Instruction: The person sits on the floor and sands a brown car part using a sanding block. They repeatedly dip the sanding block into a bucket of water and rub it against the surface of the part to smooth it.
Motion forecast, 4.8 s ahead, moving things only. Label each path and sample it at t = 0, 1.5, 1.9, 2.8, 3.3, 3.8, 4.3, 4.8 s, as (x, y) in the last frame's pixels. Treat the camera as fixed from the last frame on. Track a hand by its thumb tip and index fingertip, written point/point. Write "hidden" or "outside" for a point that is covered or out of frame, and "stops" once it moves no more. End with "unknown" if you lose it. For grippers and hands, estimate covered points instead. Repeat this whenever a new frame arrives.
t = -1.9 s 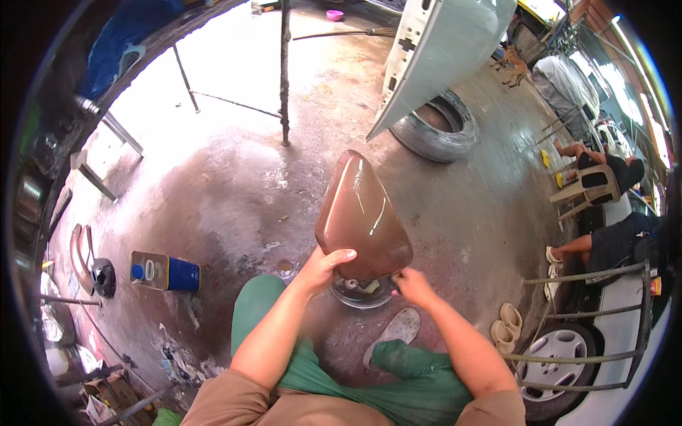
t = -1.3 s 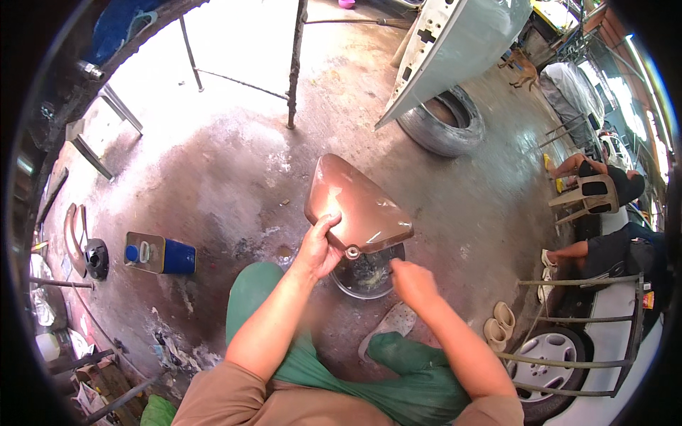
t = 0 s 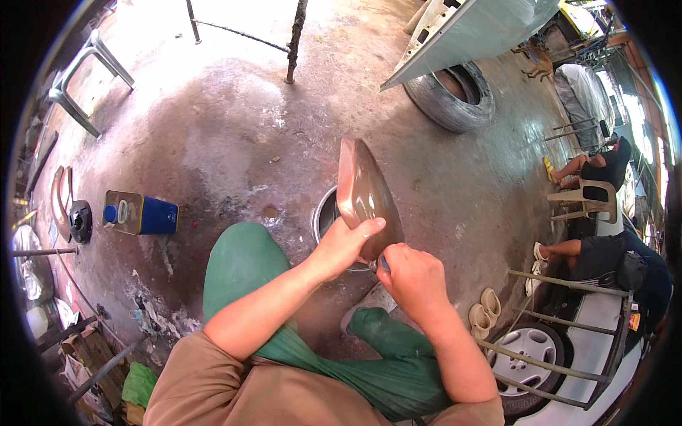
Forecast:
brown glossy triangular car part: (367, 199) (347, 169) (353, 182) (370, 198) (368, 207) (363, 199) (373, 207) (371, 236)
dark sandpaper-wrapped sanding block: (382, 263) (399, 248) (393, 250) (373, 255) hidden hidden hidden (370, 272)
left hand: (379, 217)/(378, 225) (337, 178)/(340, 167) (327, 170)/(337, 169) (369, 201)/(369, 219) (371, 214)/(367, 231) (367, 210)/(362, 229) (376, 215)/(365, 237) (379, 226)/(366, 247)
right hand: (384, 271)/(388, 263) (397, 253)/(408, 238) (362, 237)/(369, 233) (379, 260)/(381, 256) (366, 273)/(368, 268) (363, 269)/(366, 266) (368, 276)/(368, 271) (377, 281)/(377, 270)

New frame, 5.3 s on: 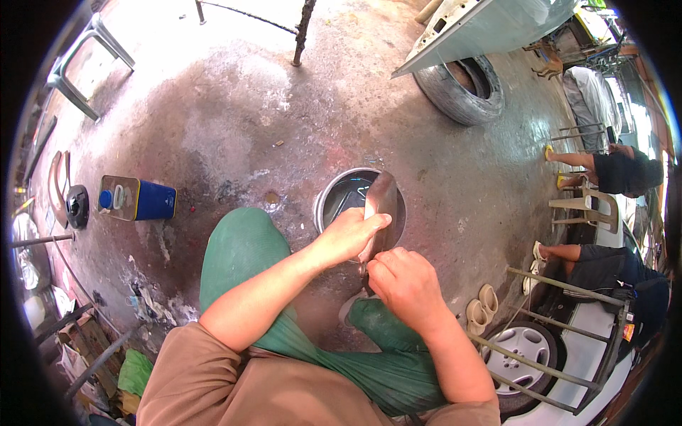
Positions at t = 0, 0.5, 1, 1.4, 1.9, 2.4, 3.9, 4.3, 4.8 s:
brown glossy triangular car part: (382, 211) (372, 192) (354, 144) (353, 156) (430, 214) (430, 238) (401, 242) (394, 230) (407, 206)
dark sandpaper-wrapped sanding block: (388, 277) (396, 284) (364, 229) (371, 240) (415, 222) (401, 238) (439, 183) (443, 171) (362, 210)
left hand: (386, 214)/(371, 239) (372, 200)/(368, 213) (332, 155)/(338, 137) (337, 186)/(343, 144) (391, 235)/(405, 206) (391, 270)/(403, 231) (389, 268)/(401, 223) (377, 252)/(385, 193) (378, 244)/(373, 198)
right hand: (377, 278)/(377, 271) (386, 261)/(389, 260) (370, 225)/(374, 213) (381, 229)/(387, 224) (401, 248)/(428, 218) (392, 270)/(417, 232) (428, 187)/(438, 174) (415, 204)/(431, 173) (364, 240)/(377, 198)

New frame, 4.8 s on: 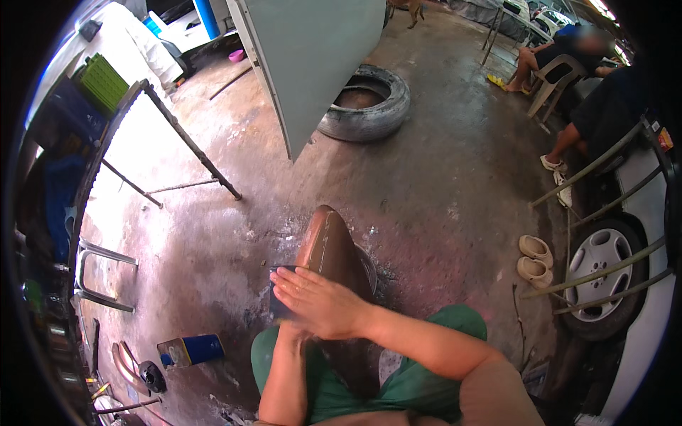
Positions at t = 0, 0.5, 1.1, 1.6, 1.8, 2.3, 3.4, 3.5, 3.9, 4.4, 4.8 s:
brown glossy triangular car part: (334, 258) (333, 282) (325, 273) (315, 281) (325, 287) (326, 249) (338, 268) (336, 263) (383, 238) (400, 241) (364, 235)
dark sandpaper-wrapped sanding block: (281, 290) (326, 213) (298, 246) (301, 245) (308, 242) (298, 273) (369, 212) (363, 216) (403, 187) (411, 196) (397, 189)
left hand: (321, 301)/(311, 268) (327, 308)/(320, 269) (318, 307)/(310, 266) (310, 309)/(305, 267) (317, 309)/(310, 265) (306, 303)/(305, 266) (316, 299)/(310, 259) (314, 280)/(308, 257) (336, 272)/(336, 277) (336, 270)/(341, 274) (410, 212)/(393, 193)
right hand: (300, 306)/(285, 276) (320, 256)/(318, 225) (316, 271)/(309, 241) (315, 274)/(307, 248) (323, 266)/(314, 241) (317, 294)/(303, 271) (367, 216)/(355, 223) (367, 215)/(350, 223) (392, 193)/(393, 200) (399, 202)/(404, 202) (390, 193)/(386, 195)

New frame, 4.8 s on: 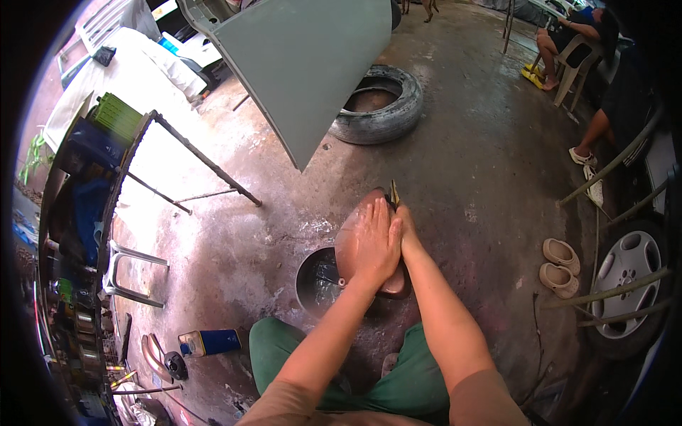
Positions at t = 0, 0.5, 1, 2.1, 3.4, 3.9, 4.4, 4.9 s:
brown glossy triangular car part: (360, 243) (383, 216) (365, 229) (284, 246) (302, 260) (301, 255) (327, 275) (335, 275)
dark sandpaper-wrapped sanding block: (393, 196) (423, 176) (400, 175) (290, 254) (353, 208) (358, 219) (367, 207) (374, 201)
left hand: (397, 221)/(382, 201) (348, 216)/(334, 205) (340, 251)/(334, 233) (266, 265)/(284, 250) (258, 274)/(277, 259) (264, 292)/(291, 264) (249, 279)/(292, 267) (279, 301)/(311, 275)
right hand: (384, 200)/(383, 202) (410, 178)/(405, 188) (389, 183)/(382, 190) (293, 283)/(292, 251) (343, 216)/(350, 199) (363, 213)/(361, 220) (372, 196)/(373, 208) (379, 192)/(376, 197)

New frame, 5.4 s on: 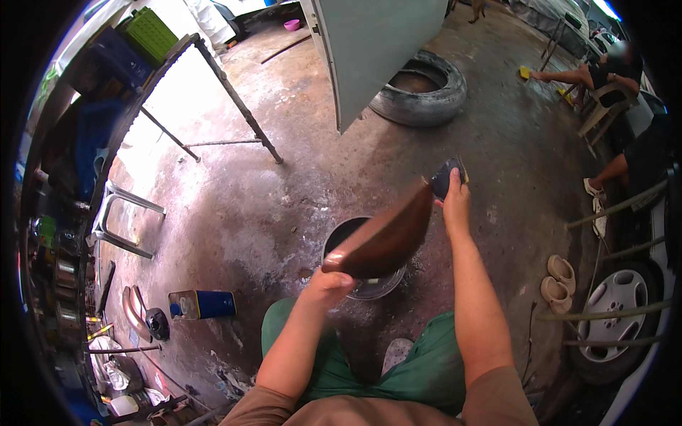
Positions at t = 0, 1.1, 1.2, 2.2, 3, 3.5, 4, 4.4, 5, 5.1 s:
brown glossy triangular car part: (386, 239) (342, 221) (349, 217) (384, 207) (365, 178) (374, 179) (379, 178) (382, 177) (396, 196) (388, 185)
dark sandpaper-wrapped sanding block: (448, 178) (353, 231) (354, 230) (391, 230) (377, 211) (386, 203) (381, 212) (388, 209) (428, 186) (410, 191)
left hand: (351, 283)/(370, 236) (320, 244)/(299, 226) (327, 237)/(308, 219) (376, 247)/(371, 231) (360, 218)/(363, 194) (364, 222)/(368, 197) (369, 218)/(373, 198) (367, 221)/(374, 200) (380, 257)/(394, 237) (373, 247)/(383, 228)
right hand: (454, 169)/(443, 176) (361, 240)/(360, 235) (363, 236)/(363, 230) (377, 225)/(379, 222) (365, 204)/(367, 204) (374, 200)/(377, 202) (374, 201)/(381, 201) (374, 204)/(380, 206) (419, 172)/(418, 177) (404, 179)/(405, 184)

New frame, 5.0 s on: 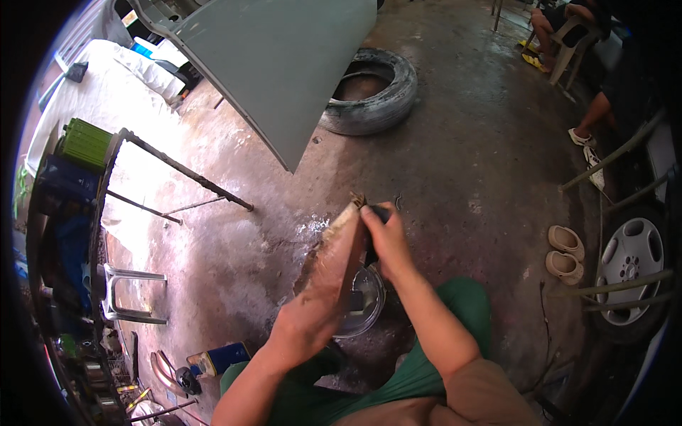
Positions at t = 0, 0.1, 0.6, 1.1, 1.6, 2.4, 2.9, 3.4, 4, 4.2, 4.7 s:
brown glossy triangular car part: (331, 256) (322, 245) (327, 242) (341, 251) (336, 252) (310, 243) (316, 235) (281, 249) (295, 261) (299, 265) (311, 238)
dark sandpaper-wrapped sanding block: (375, 222) (354, 236) (356, 234) (372, 228) (373, 223) (343, 251) (333, 275) (327, 288) (278, 229) (279, 230) (377, 209)
left hand: (330, 319)/(336, 301) (322, 310)/(325, 292) (317, 301)/(319, 281) (323, 311)/(321, 291) (313, 309)/(312, 287) (296, 285)/(290, 261) (302, 281)/(296, 258) (283, 277)/(278, 261) (302, 244)/(300, 235) (303, 239)/(303, 229) (294, 255)/(295, 242)
right hand: (361, 211)/(364, 214) (344, 227)/(348, 228) (341, 230)/(344, 233) (359, 215)/(360, 218) (359, 209)/(363, 214) (342, 259)/(330, 218) (329, 271)/(304, 246) (329, 278)/(331, 279) (274, 234)/(272, 234) (282, 238)/(272, 221) (371, 221)/(362, 190)

